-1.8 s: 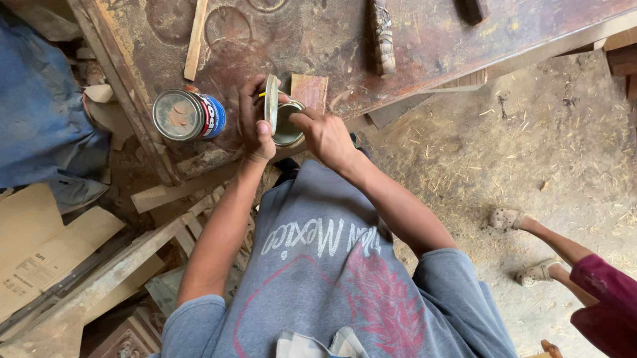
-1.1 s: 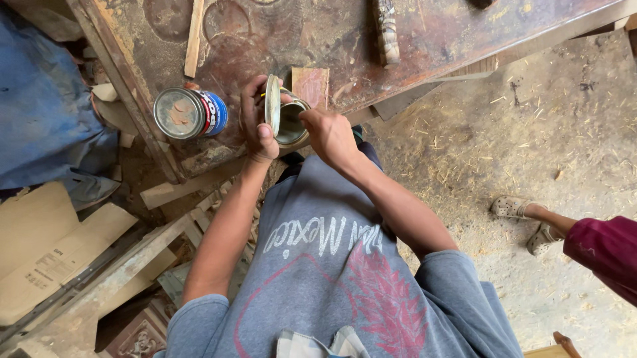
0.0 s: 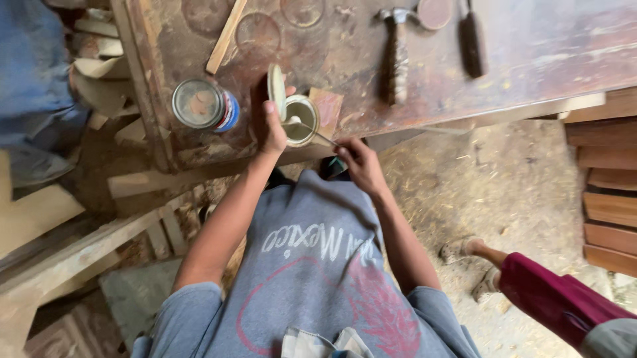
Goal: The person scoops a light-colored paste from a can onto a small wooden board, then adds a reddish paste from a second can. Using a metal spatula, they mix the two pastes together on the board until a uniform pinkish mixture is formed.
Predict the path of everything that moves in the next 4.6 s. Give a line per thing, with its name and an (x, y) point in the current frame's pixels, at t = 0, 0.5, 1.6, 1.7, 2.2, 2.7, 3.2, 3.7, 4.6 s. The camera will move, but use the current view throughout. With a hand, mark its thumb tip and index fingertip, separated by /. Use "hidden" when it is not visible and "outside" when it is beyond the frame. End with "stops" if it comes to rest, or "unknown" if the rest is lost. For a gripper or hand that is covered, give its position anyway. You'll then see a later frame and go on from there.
small metal knife with dark handle: (323, 138) (316, 135) (328, 135) (334, 129) (340, 128) (340, 129) (360, 127) (312, 130) hidden
dusty round metal can lid: (277, 93) (271, 86) (280, 89) (279, 91) (275, 89) (273, 93) (274, 93) (288, 107) (295, 112)
left hand: (264, 107)/(270, 78) (258, 95)/(266, 65) (270, 99)/(277, 71) (269, 100)/(276, 71) (261, 100)/(272, 72) (262, 103)/(269, 72) (262, 105)/(268, 73) (278, 126)/(281, 80) (286, 133)/(287, 86)
right hand: (338, 151)/(334, 144) (331, 151)/(331, 139) (338, 153)/(339, 136) (344, 151)/(346, 134) (347, 142)/(344, 134) (356, 153)/(348, 133) (373, 138)/(370, 128) (321, 141)/(316, 133) (315, 135)/(312, 132)

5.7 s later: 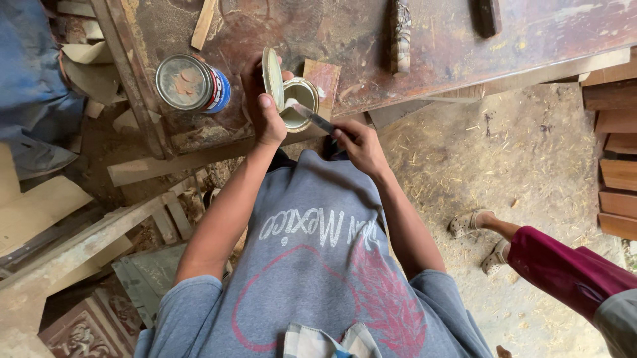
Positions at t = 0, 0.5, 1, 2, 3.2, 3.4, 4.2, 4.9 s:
small metal knife with dark handle: (320, 122) (319, 127) (319, 124) (342, 107) (346, 108) (350, 109) hidden hidden
dusty round metal can lid: (273, 80) (269, 77) (269, 77) (265, 75) (268, 73) (267, 74) (286, 93) (282, 87)
left hand: (260, 97)/(264, 54) (255, 94)/(261, 53) (254, 94)/(260, 54) (253, 92)/(258, 53) (254, 92)/(255, 49) (253, 93)/(255, 48) (278, 119)/(270, 61) (272, 114)/(267, 56)
right hand: (335, 132)/(330, 120) (331, 144)/(332, 129) (329, 139)/(328, 132) (352, 123)/(347, 110) (364, 127)/(353, 110) (367, 126)/(365, 112) (312, 120)/(314, 121) (306, 120)/(309, 121)

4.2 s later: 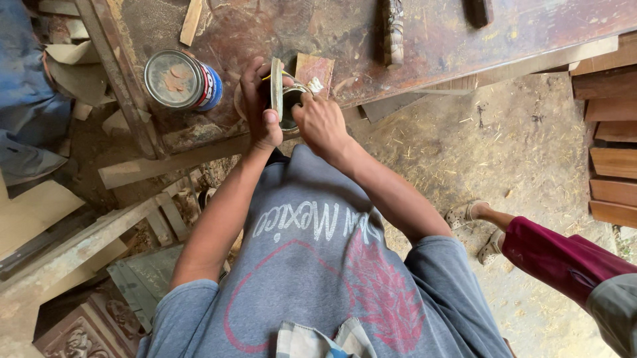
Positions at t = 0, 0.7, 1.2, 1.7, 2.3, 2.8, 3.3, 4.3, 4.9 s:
small metal knife with dark handle: hidden hidden (319, 109) (311, 118) (314, 117) (335, 99) (340, 98) (366, 100) (372, 106)
yellow-labelled paste can: (289, 106) (290, 104) (288, 97) (288, 96) (285, 95) (285, 96) (285, 94) (273, 92) (268, 80)
dusty round metal can lid: (277, 88) (273, 83) (258, 71) (255, 69) (253, 69) (253, 68) (259, 64) (272, 90) (263, 72)
left hand: (270, 115)/(259, 58) (263, 110)/(256, 53) (246, 90)/(247, 46) (241, 87)/(242, 45) (239, 87)/(239, 45) (244, 88)/(235, 47) (253, 86)/(240, 44) (286, 111)/(266, 61) (282, 105)/(267, 41)
right hand: (305, 117)/(307, 117) (299, 116)/(302, 117) (334, 123)/(332, 106) (326, 128)/(325, 127) (324, 137)/(324, 119) (347, 113)/(344, 104) (351, 118)/(342, 108) (380, 126)/(372, 108) (381, 128)/(381, 114)

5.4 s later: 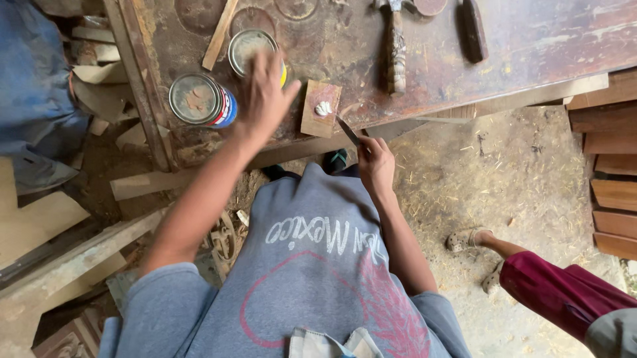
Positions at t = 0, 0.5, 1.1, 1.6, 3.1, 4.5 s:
small metal knife with dark handle: (351, 134) (336, 126) (334, 124) (332, 121) (333, 119) (347, 137)
small wooden mixing board: (320, 108) (317, 105) (320, 106) (319, 105) (320, 104) (304, 107)
left hand: (297, 90)/(280, 55) (307, 134)/(297, 115) (305, 129)/(299, 119) (304, 131)/(301, 124) (300, 124)/(300, 120) (318, 141)/(285, 118)
right hand: (360, 144)/(360, 137) (349, 137)/(348, 129) (344, 130)/(342, 123) (343, 130)/(334, 123) (341, 126)/(336, 115) (353, 153)/(353, 146)

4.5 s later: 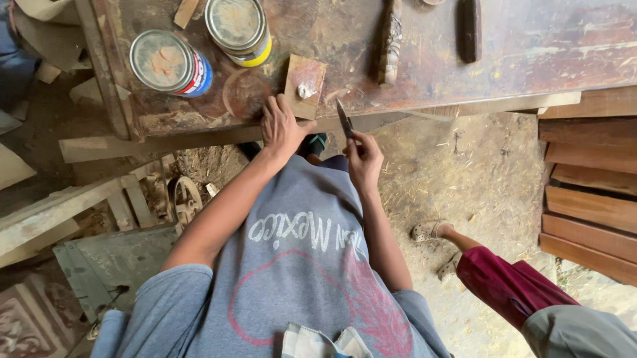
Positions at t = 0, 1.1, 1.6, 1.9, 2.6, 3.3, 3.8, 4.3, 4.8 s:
small metal knife with dark handle: (345, 122) (327, 136) (331, 148) (331, 139) (341, 152) (332, 144) (346, 137) (334, 120) (370, 141)
small wooden mixing board: (304, 87) (332, 102) (327, 101) (330, 100) (331, 98) (327, 96) (326, 95) (326, 93) (311, 82)
left hand: (314, 124)/(283, 96) (310, 128)/(317, 82) (306, 127)/(313, 82) (308, 126)/(315, 80) (307, 125)/(313, 78) (306, 124)/(309, 77) (306, 128)/(305, 80) (304, 126)/(304, 79) (290, 115)/(285, 70)
right hand: (350, 140)/(351, 132) (323, 158)/(326, 143) (329, 163)/(340, 153) (330, 156)/(336, 147) (339, 175)/(345, 161) (340, 160)/(343, 150) (347, 156)/(353, 145) (334, 143)/(334, 136) (370, 169)/(383, 152)

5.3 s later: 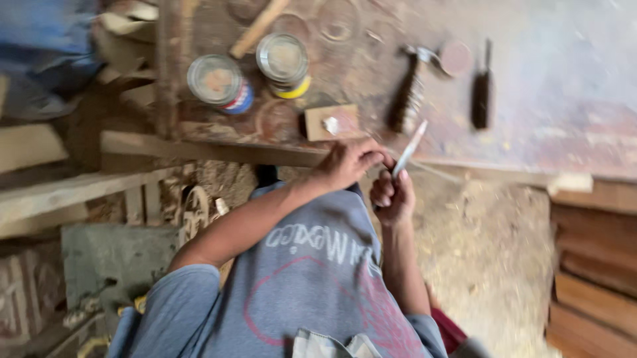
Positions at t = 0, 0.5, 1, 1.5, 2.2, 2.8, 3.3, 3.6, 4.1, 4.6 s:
small metal knife with dark handle: (406, 154) (372, 142) (416, 155) (439, 166) (434, 174) (425, 163) (408, 150) (435, 174) (433, 171) (440, 182)
dusty round metal can lid: (282, 58) (282, 58) (282, 58) (282, 58) (282, 58) (282, 58) (282, 58) (282, 58) (317, 59) (311, 50)
metal can lid with orange smears: (214, 80) (214, 80) (238, 67) (237, 57) (317, 47) (302, 40) (306, 48) (267, 66) (274, 74) (274, 74)
left hand: (383, 156)/(386, 154) (351, 142)/(348, 140) (256, 94)/(223, 40) (258, 82)/(228, 24) (327, 76)/(316, 20) (314, 65)/(291, 8) (316, 74)/(296, 9) (272, 89)/(253, 35) (328, 84)/(315, 29) (324, 59)/(315, 3)
right hand: (405, 170)/(383, 157) (367, 161)/(356, 163) (395, 165)/(388, 152) (421, 167)/(414, 157) (421, 185)/(424, 170) (418, 178)/(417, 168) (403, 171)/(404, 162) (425, 190)/(425, 183) (423, 190)/(426, 181) (430, 199)/(432, 189)

